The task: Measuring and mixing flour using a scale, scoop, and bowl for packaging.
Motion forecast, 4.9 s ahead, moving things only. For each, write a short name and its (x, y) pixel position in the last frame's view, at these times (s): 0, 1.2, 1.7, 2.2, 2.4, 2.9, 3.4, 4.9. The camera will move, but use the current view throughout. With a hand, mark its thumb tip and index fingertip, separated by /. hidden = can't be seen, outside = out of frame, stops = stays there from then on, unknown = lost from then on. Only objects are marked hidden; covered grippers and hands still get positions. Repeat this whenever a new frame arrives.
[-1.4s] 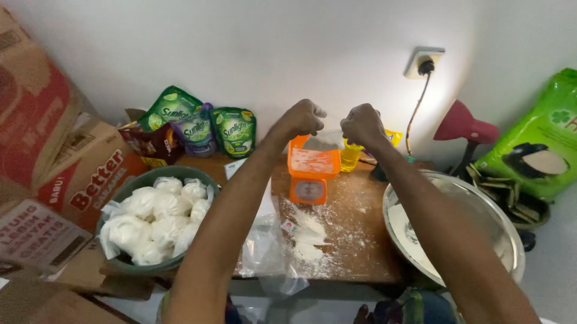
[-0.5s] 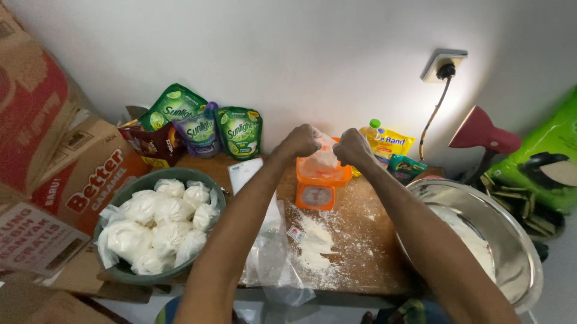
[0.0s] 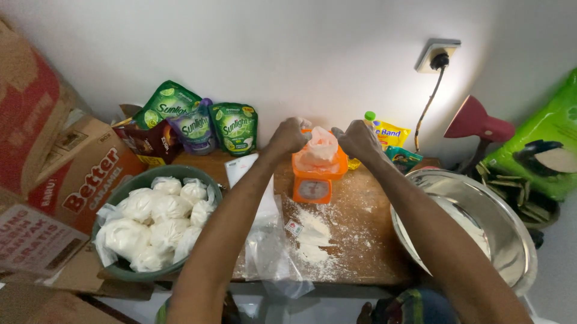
small clear plastic bag of flour: (319, 148) (323, 133) (409, 153) (427, 218) (418, 218) (416, 212) (431, 209) (420, 206)
metal scoop: hidden (452, 232) (452, 232) (451, 230) (450, 230) (454, 224) (509, 225) (420, 242)
large steel bowl of flour: (463, 232) (463, 232) (463, 232) (463, 232) (463, 232) (463, 232) (475, 236) (462, 237)
left hand: (312, 133)/(310, 127) (315, 126)/(313, 126) (400, 143)/(394, 136) (415, 206)/(408, 203) (413, 209)/(409, 208) (410, 200)/(408, 198) (424, 195)/(421, 193) (413, 195)/(408, 194)
right hand: (333, 130)/(344, 145) (333, 126)/(335, 130) (420, 139)/(423, 144) (442, 215)/(439, 217) (457, 238)/(463, 237) (466, 245)/(474, 235) (519, 229)/(522, 237) (428, 260)/(428, 259)

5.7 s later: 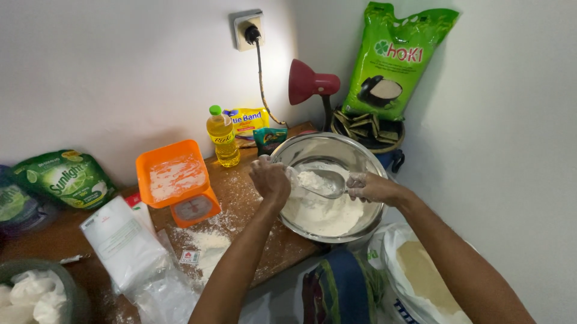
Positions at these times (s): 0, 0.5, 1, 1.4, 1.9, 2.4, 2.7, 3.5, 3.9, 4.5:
small clear plastic bag of flour: (292, 178) (303, 181) (303, 187) (304, 190) (302, 187) (304, 170) (300, 165) (303, 163) (302, 165) (304, 181)
metal scoop: (325, 184) (336, 177) (333, 182) (323, 182) (304, 167) (335, 177) (322, 176) (316, 208) (319, 217) (336, 177)
left hand: (288, 171)/(283, 170) (297, 167)/(289, 160) (301, 188)/(299, 185) (305, 185)/(301, 180) (300, 179)/(296, 175) (305, 170)/(299, 152) (299, 169)/(298, 151) (302, 168)/(301, 150) (300, 170)/(298, 153) (303, 184)/(301, 170)
right hand: (348, 193)/(348, 191) (359, 186)/(361, 183) (356, 187)/(356, 184) (340, 182)/(346, 183) (326, 169)/(331, 176) (350, 179)/(350, 174) (339, 179)/(337, 170) (337, 207)/(327, 199) (345, 219)/(343, 213) (365, 181)/(360, 178)

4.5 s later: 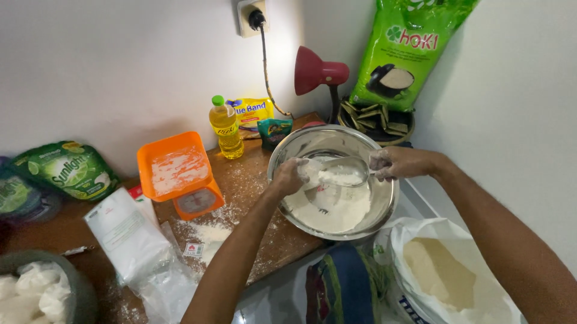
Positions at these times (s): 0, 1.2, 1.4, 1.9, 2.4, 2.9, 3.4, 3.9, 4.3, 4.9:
small clear plastic bag of flour: (310, 175) (311, 174) (307, 174) (306, 173) (309, 158) (307, 145) (315, 169) stops
metal scoop: (344, 172) (359, 173) (359, 168) (344, 204) (303, 193) (319, 183) (345, 161) (340, 153) (335, 176) (331, 182)
left hand: (309, 178)/(308, 163) (307, 182)/(303, 168) (302, 181)/(299, 167) (302, 177)/(303, 162) (308, 165)/(305, 146) (304, 150)/(301, 131) (319, 176)/(315, 158) (318, 178)/(313, 162) (312, 174)/(308, 157) (312, 175)/(310, 158)
right hand: (375, 177)/(369, 173) (369, 159)/(374, 167) (368, 149)/(373, 160) (367, 196)/(367, 192) (331, 199)/(331, 200) (348, 188)/(342, 190) (371, 156)/(374, 156) (365, 152)/(372, 154) (352, 195)/(355, 182) (347, 198)/(351, 195)

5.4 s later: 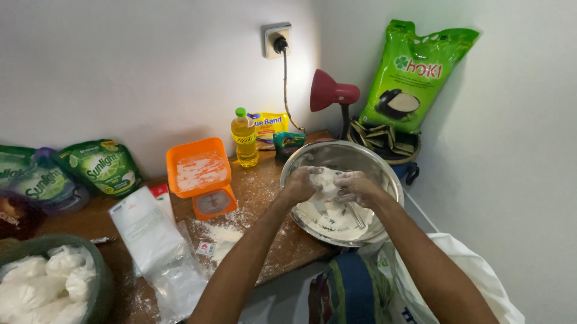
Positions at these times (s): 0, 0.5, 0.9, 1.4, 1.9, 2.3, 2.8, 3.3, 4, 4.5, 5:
small clear plastic bag of flour: (325, 185) (327, 184) (328, 180) (327, 175) (284, 139) (194, 136) (200, 154) (197, 156) (201, 147) (200, 149) (199, 151)
left hand: (323, 187)/(320, 172) (320, 179)/(316, 179) (318, 167)/(313, 175) (315, 149)/(313, 151) (278, 109)/(276, 111) (184, 110)/(187, 108) (187, 133)/(185, 133) (188, 140)/(164, 132) (175, 139)/(178, 131) (183, 136)/(180, 132) (192, 135)/(181, 135)
right hand: (332, 180)/(333, 182) (334, 176)/(336, 175) (342, 166)/(339, 165) (338, 161)/(339, 155) (295, 111)/(297, 108) (203, 111)/(204, 109) (199, 133)/(204, 133) (181, 136)/(204, 137) (206, 122)/(209, 122) (189, 120)/(196, 126) (191, 131)/(196, 124)

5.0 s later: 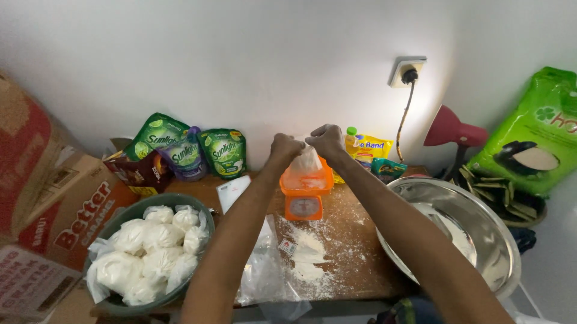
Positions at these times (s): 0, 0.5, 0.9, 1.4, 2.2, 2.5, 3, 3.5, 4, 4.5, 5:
small clear plastic bag of flour: (306, 159) (365, 157) (426, 199) (417, 224) (404, 218) (401, 216) (406, 214) stops
metal scoop: (451, 245) (451, 245) (451, 245) (451, 245) (441, 232) (457, 216) (471, 213) (470, 244) (469, 229) (490, 238) (467, 263)
left hand: (305, 143)/(293, 141) (366, 128)/(362, 130) (426, 181)/(418, 180) (410, 209)/(402, 208) (403, 206)/(392, 203) (400, 205)/(390, 204) (402, 205)/(395, 201) stops
right hand: (305, 140)/(311, 135) (381, 131)/(383, 133) (438, 182)/(441, 189) (429, 217)/(431, 219) (439, 254)/(443, 256) (475, 226)/(474, 229) (478, 208)/(488, 218) (479, 236)/(488, 242) (478, 216)/(487, 221) (495, 215)/(502, 224) (494, 253)/(494, 257)

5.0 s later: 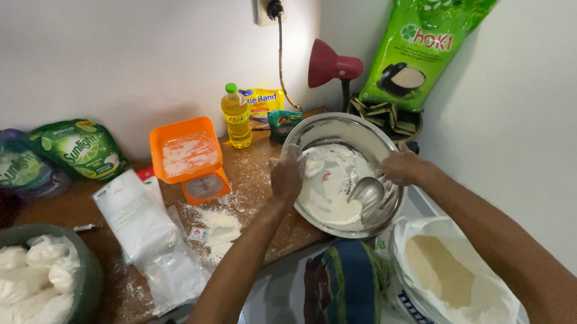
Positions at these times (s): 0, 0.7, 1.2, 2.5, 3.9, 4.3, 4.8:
small clear plastic bag of flour: (311, 165) (306, 166) (300, 167) (297, 155) (307, 138) stops
metal scoop: (368, 193) (318, 198) (333, 170) (355, 158) (327, 195) (321, 167) (308, 183)
left hand: (303, 158)/(299, 155) (301, 157)/(294, 158) (295, 157)/(288, 159) (289, 144)/(285, 147) (300, 122)/(301, 126) (300, 120)/(301, 124) (303, 125)/(302, 128)
right hand: (390, 174)/(391, 177) (342, 198)/(333, 194) (360, 173)/(353, 167) (369, 148)/(374, 152) (348, 181)/(345, 181) (335, 166)/(332, 165) (324, 187)/(323, 181)

